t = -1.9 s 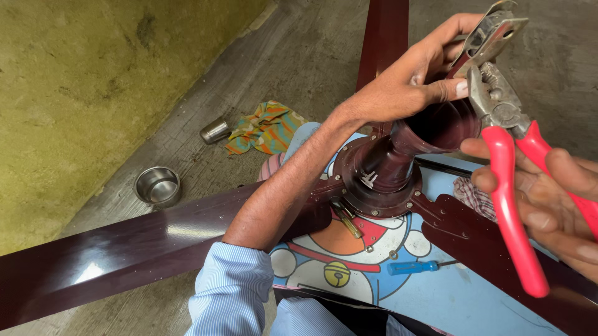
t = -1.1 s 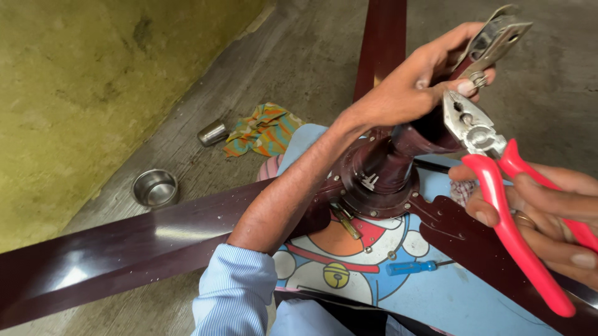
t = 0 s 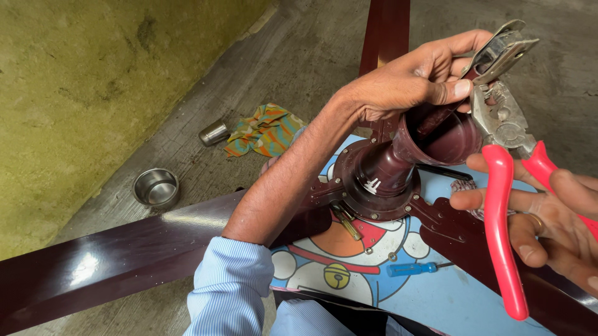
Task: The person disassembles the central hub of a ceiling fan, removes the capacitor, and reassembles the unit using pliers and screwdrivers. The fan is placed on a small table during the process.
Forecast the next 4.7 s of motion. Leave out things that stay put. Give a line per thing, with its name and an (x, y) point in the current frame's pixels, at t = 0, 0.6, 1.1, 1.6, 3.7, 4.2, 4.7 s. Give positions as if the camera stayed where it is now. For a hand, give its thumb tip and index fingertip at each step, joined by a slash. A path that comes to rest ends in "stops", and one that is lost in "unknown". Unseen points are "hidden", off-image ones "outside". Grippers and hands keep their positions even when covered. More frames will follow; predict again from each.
red-handled pliers: (519, 161) (517, 166) (536, 162) (543, 155) hidden hidden hidden
left hand: (478, 98)/(504, 63) (477, 99)/(504, 61) (481, 95)/(507, 59) (481, 98)/(509, 53) (483, 93)/(491, 52) (480, 93)/(491, 47) (479, 89)/(489, 76)
right hand: (552, 167)/(483, 167) (537, 177)/(463, 183) (541, 176)/(516, 201) (551, 173)/(558, 187) unknown

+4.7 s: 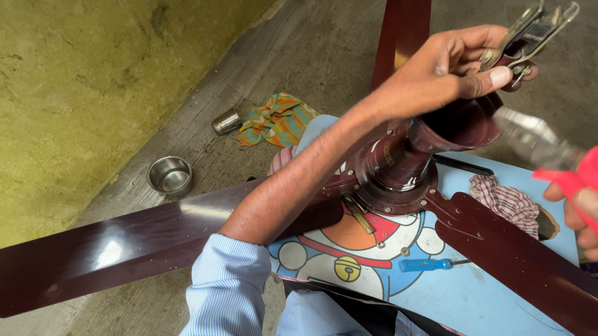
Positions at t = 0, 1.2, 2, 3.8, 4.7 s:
maroon ceiling fan: (394, 178) (395, 177) (392, 175) (407, 176) (407, 176)
red-handled pliers: hidden (484, 235) (455, 254) (455, 263) (555, 159)
left hand: (509, 76)/(520, 63) (487, 18)/(517, 31) (476, 39)/(469, 47) (328, 55)/(323, 56) (419, 119)/(420, 106)

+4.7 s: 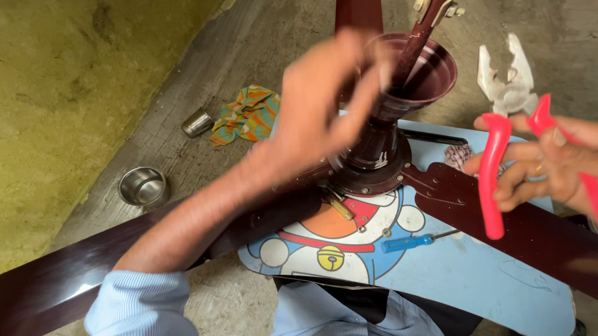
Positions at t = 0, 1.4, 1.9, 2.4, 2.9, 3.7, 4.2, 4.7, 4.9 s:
maroon ceiling fan: (369, 161) (357, 161) (364, 162) stops
red-handled pliers: (519, 123) (519, 151) (414, 241) (395, 233) (386, 229) (386, 229) (380, 218) stops
yellowish tester screwdriver: (337, 205) (337, 205) (337, 205) (337, 205) (337, 205) (337, 205) (337, 205) (331, 205) (376, 199)
maroon cone-shaped upper canopy: (414, 77) (414, 77) (410, 80) (447, 25) (439, 39) (429, 41) (439, 48) (440, 48) (434, 48)
left hand: (373, 98)/(372, 84) (419, 25)/(423, 10) (387, 133)/(386, 84) (406, 65)/(412, 41) (400, 83)/(404, 68) (392, 81)/(405, 82) (393, 82)/(409, 88) (393, 78)/(407, 91) (391, 78)/(404, 90)
right hand: (544, 129)/(491, 129) (532, 164)/(506, 174) (422, 259)/(419, 242) (400, 248)/(399, 230) (363, 161)/(389, 116) (396, 171)/(394, 167) (400, 249)/(374, 224) (337, 217)/(346, 212) (391, 213)/(387, 211)

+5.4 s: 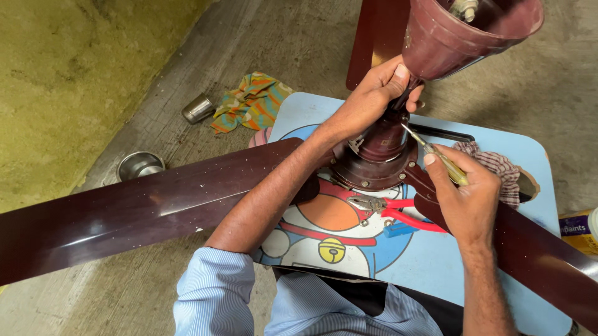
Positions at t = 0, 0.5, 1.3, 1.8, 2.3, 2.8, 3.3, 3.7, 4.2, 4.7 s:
yellowish tester screwdriver: (439, 157) (431, 147) (427, 147) (432, 152) (430, 144) (440, 147) (428, 140) (435, 144) (451, 141) (442, 134)
maroon cone-shaped upper canopy: (462, 35) (456, 32) (458, 34) (446, 31) (453, 33) (451, 31) (458, 32) (449, 31) (444, 33) (404, 52)
left hand: (410, 66)/(427, 79) (407, 63)/(423, 77) (407, 64)/(424, 78) (402, 63)/(416, 76) (405, 63)/(420, 78) (404, 62)/(421, 75) (408, 64)/(423, 79) (405, 61)/(423, 71) (404, 83)/(418, 64) (378, 155)/(384, 99)
right hand: (430, 157)/(434, 145) (433, 150)/(424, 149) (434, 151)/(420, 153) (426, 154)/(429, 143) (435, 148)/(424, 142) (426, 147)/(429, 132) (431, 143)/(424, 141) (425, 146)/(431, 130) (436, 128)/(437, 129) (429, 124)/(429, 123)

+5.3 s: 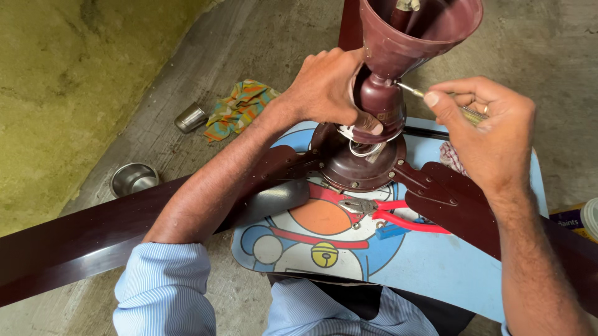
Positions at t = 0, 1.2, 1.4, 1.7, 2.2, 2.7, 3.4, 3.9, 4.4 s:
yellowish tester screwdriver: (446, 105) (439, 90) (426, 78) (438, 88) (441, 91) (436, 77) hidden hidden (379, 251)
maroon cone-shaped upper canopy: (413, 34) (401, 20) (403, 19) (397, 14) (404, 15) (411, 10) (436, 19) stops
maroon bell-shaped lower canopy: (378, 109) (379, 94) (377, 93) (376, 90) (382, 94) (390, 92) (390, 96) (380, 105) (380, 105)
left hand: (373, 129)/(373, 66) (379, 110)/(384, 58) (377, 110)/(383, 60) (379, 108)/(381, 55) (380, 111)/(385, 58) (387, 114)/(387, 52) (378, 129)/(360, 36) (360, 151)/(360, 127) (361, 146)/(361, 122)
right hand: (429, 98)/(435, 91) (425, 93)/(434, 80) (439, 80)/(439, 84) (421, 78)/(429, 74) (443, 74)/(421, 92) (430, 83)/(432, 93) (394, 216)/(392, 202) (369, 233)/(367, 219) (407, 228)/(400, 207)

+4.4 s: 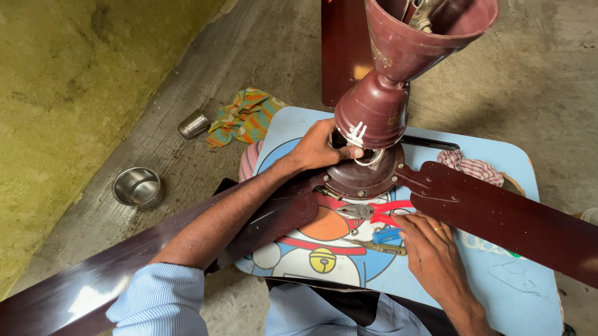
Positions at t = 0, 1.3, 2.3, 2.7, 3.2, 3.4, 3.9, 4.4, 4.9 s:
red-handled pliers: (379, 213) (455, 213) (402, 202) (393, 203) (391, 224) stops
left hand: (360, 154)/(360, 130) (348, 135)/(361, 113) (370, 174)/(366, 165) (373, 157)/(365, 150) (370, 162)/(364, 149) (373, 159)/(361, 146) (377, 148)/(362, 146) (363, 140)/(359, 116) (352, 143)/(368, 126)
right hand: (405, 235)/(397, 214) (468, 235)/(448, 227) (419, 211)/(402, 214) (398, 202)/(408, 210) (388, 155)/(384, 149) (386, 150)/(384, 145) (381, 129)/(384, 127) (391, 140)/(384, 132) (390, 121)/(393, 115)

